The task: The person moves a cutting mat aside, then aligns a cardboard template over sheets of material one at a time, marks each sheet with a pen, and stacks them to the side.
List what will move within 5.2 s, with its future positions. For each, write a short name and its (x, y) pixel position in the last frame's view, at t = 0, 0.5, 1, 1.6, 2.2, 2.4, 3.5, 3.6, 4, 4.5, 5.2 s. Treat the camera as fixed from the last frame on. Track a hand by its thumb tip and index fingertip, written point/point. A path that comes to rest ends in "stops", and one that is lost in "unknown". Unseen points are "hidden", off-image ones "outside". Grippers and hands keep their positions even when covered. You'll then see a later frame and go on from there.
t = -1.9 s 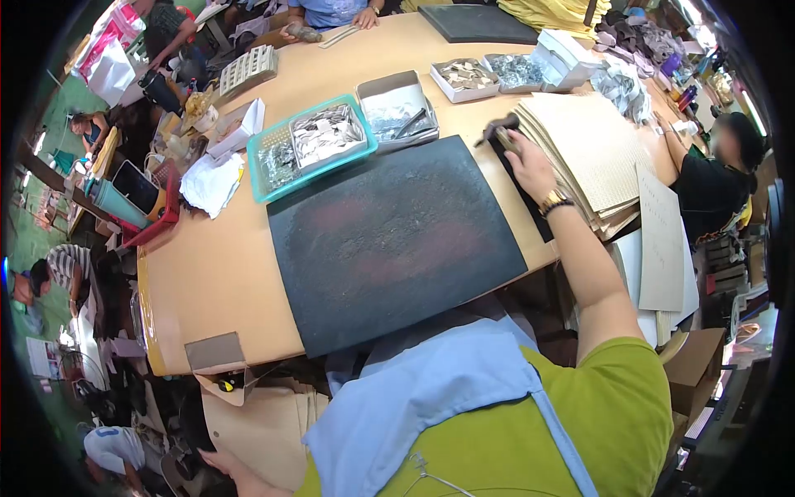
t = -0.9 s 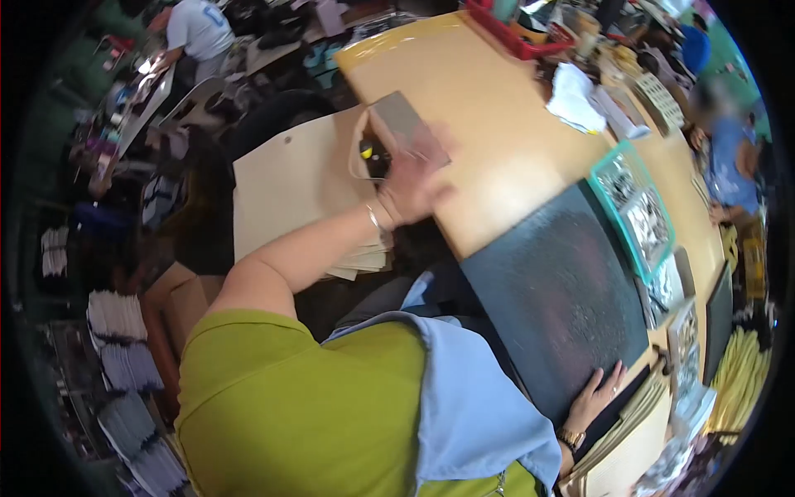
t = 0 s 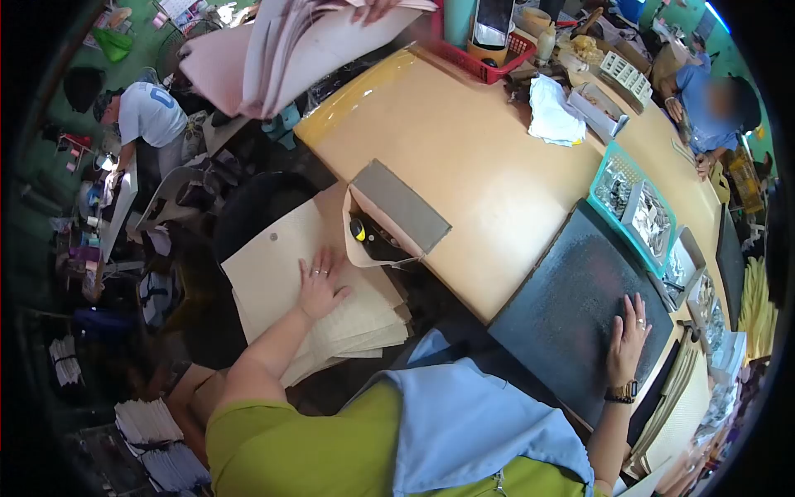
single pink woven sheet: hidden hidden (441, 149) (438, 154) (442, 153) (563, 253) (607, 353) (610, 352) (601, 344) (591, 327) (483, 174)
left hand: (348, 290)/(339, 255) (349, 205)/(317, 165) (512, 207)/(487, 158) (491, 171)/(482, 180) (503, 184)/(491, 183) (597, 266)/(601, 268) (568, 277)/(564, 263) (569, 274)/(565, 259) (554, 260)/(551, 242) (566, 245)/(554, 237) (515, 190)/(510, 157)
right hand: (618, 318)/(626, 298) (630, 338)/(636, 320) (629, 342)/(636, 324) (629, 341)/(637, 325) (630, 347)/(636, 332) (627, 369)/(630, 346) (638, 386)/(655, 375) (639, 386)/(658, 375) (638, 382)/(657, 369) (636, 382)/(651, 370) (636, 388)/(648, 381)

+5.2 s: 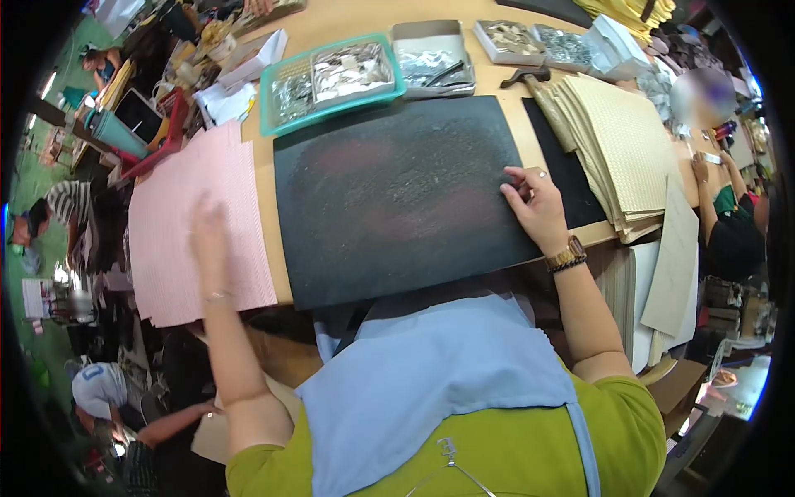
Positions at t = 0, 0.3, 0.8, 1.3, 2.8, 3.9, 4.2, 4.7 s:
dark cutting mat: (400, 199) (409, 195) (415, 196) (430, 207) (382, 214) (372, 219) (371, 217) (383, 215)
left hand: (217, 210)/(199, 195) (294, 252)/(278, 225) (261, 267)/(267, 235) (307, 300)/(310, 265) (273, 282)/(304, 296) (156, 266)/(167, 256) (154, 273)/(163, 262) (280, 314)/(261, 297)
right hand: (508, 189)/(513, 170) (514, 250)/(532, 210) (529, 227)/(534, 205) (537, 223)/(552, 201) (518, 224)/(507, 219) (490, 241)/(475, 245) (491, 240)/(479, 238) (488, 250)/(484, 233)

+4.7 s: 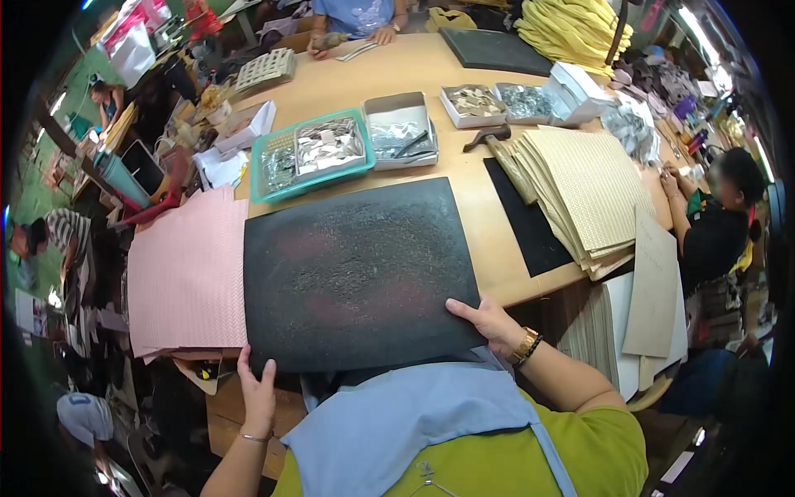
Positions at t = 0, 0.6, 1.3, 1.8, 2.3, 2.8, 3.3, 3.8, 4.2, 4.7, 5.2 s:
dark cutting mat: (358, 276) (382, 284) (306, 302) (210, 366) (202, 370) (283, 278) (404, 216) (504, 223) (515, 237) (462, 265) (388, 301)
left hand: (266, 361)/(250, 346) (272, 322)/(287, 321) (238, 350)/(245, 338) (205, 452)/(215, 445) (208, 462)/(213, 460) (202, 365)/(202, 348) (279, 290)/(263, 264) (388, 250)/(369, 234) (416, 258)/(384, 241) (362, 313)/(336, 302) (296, 336)/(311, 341)
right hand: (449, 301)/(450, 287) (478, 301)/(477, 293) (453, 302)/(463, 281) (247, 369)/(239, 327) (222, 379)/(213, 342) (371, 313)/(387, 263) (513, 270)/(512, 244) (595, 279)/(589, 261) (603, 290)/(596, 274) (560, 305)/(552, 289) (524, 307)/(512, 303)

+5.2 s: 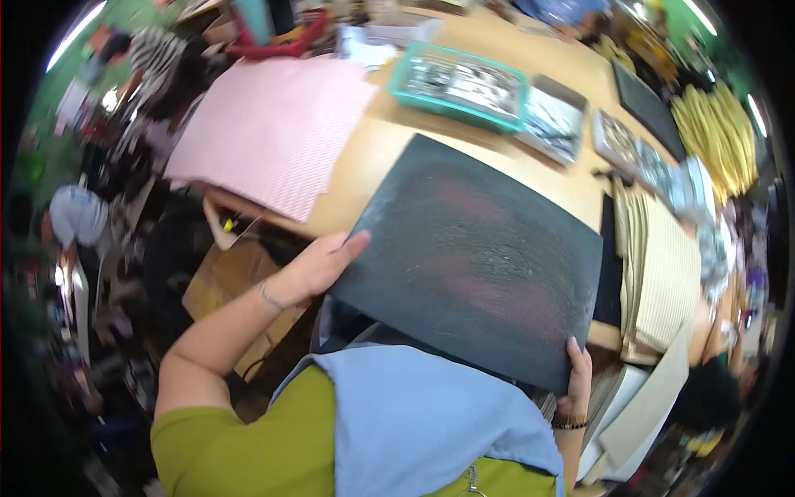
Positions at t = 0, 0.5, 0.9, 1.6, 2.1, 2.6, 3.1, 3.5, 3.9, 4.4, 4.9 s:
dark cutting mat: (475, 258) (467, 225) (473, 216) (462, 214) (455, 216) (450, 221) stops
stack of pink woven sheets: (276, 130) (276, 130) (267, 139) (262, 133) (258, 134) (259, 124) (289, 165) (275, 170) (484, 115) (685, 225) (654, 331)
left hand: (366, 238)/(370, 252) (223, 194)/(231, 194) (231, 173)/(244, 175) (233, 157)/(254, 151) (238, 143)/(255, 140) (252, 149)/(260, 149) (286, 199)/(308, 189) (283, 215)/(310, 184) (368, 197)/(366, 166) (473, 251)/(486, 225) (472, 264)/(485, 237)
right hand: (573, 341)/(561, 332) (568, 297)/(549, 294) (571, 281)/(558, 282) (546, 261)/(562, 301) (548, 285)/(557, 311) (622, 253)/(619, 267) (389, 132)/(355, 162) (284, 144)/(285, 135) (670, 46)/(612, 7) unknown

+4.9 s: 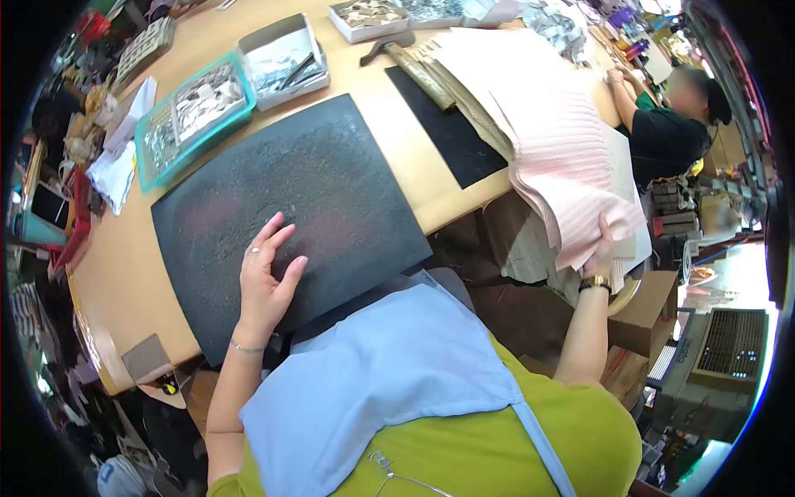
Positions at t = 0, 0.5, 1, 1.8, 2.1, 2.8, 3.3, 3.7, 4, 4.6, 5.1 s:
dark cutting mat: (286, 221) (286, 221) (286, 221) (285, 215) (257, 231) (139, 307) (116, 317) stops
stack of pink woven sheets: (547, 137) (547, 145) (560, 137) (487, 136) (487, 136) (487, 136) (487, 136) (487, 136) (487, 136) (580, 144) (582, 134)
left hand: (302, 260)/(291, 230) (296, 269)/(285, 236) (298, 272)/(285, 237) (211, 349)/(237, 344) (180, 360)/(196, 350) (116, 398)/(128, 393) (105, 362)/(94, 370) (215, 292)/(189, 265) (282, 272)/(263, 241) stops
right hand: (603, 213)/(596, 208) (583, 240)/(579, 233) (615, 233)/(615, 230) (419, 222)/(421, 200) (397, 235)/(398, 218) (171, 323)/(177, 310) (129, 301)/(131, 282) (355, 235)/(347, 226) (538, 186)/(515, 185) (584, 189)/(573, 188) (602, 173)/(600, 165)

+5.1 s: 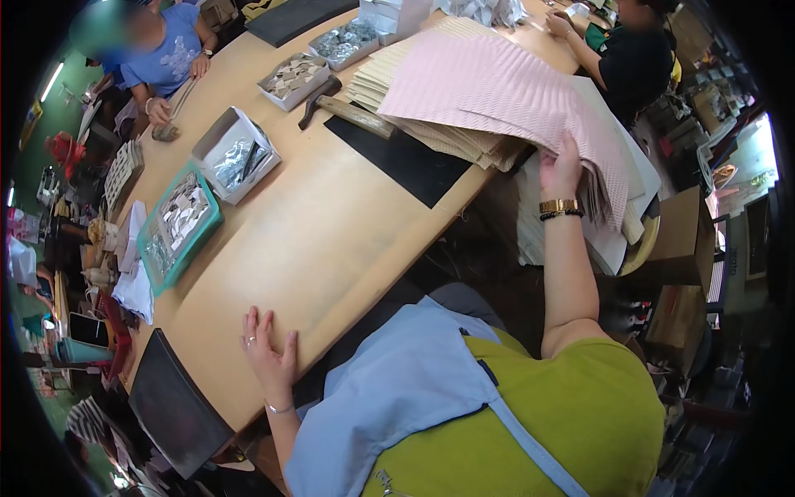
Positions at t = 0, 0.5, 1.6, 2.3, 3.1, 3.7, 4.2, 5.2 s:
stack of pink woven sheets: (515, 106) (520, 36) (150, 416) (189, 370) (180, 388) stops
single pink woven sheet: hidden hidden hidden hidden (164, 387) (307, 278) (280, 287) (273, 279)
white box of silver pieces: (236, 154) (236, 154) (236, 154) (236, 154) (236, 154) (236, 154) (230, 157) (218, 154)
left hand: (290, 334)/(269, 316) (290, 334)/(267, 316) (152, 491)/(141, 472) (172, 449)/(174, 446) (177, 387)/(171, 383) (308, 331)/(266, 307) (209, 251)/(174, 230) (251, 319)/(212, 303)
right hand: (566, 130)/(562, 122) outside (155, 458)/(149, 445) (232, 461)/(244, 458) (318, 245)/(316, 238) (320, 186)/(325, 165) (265, 177)/(248, 144) (316, 201)/(308, 176)

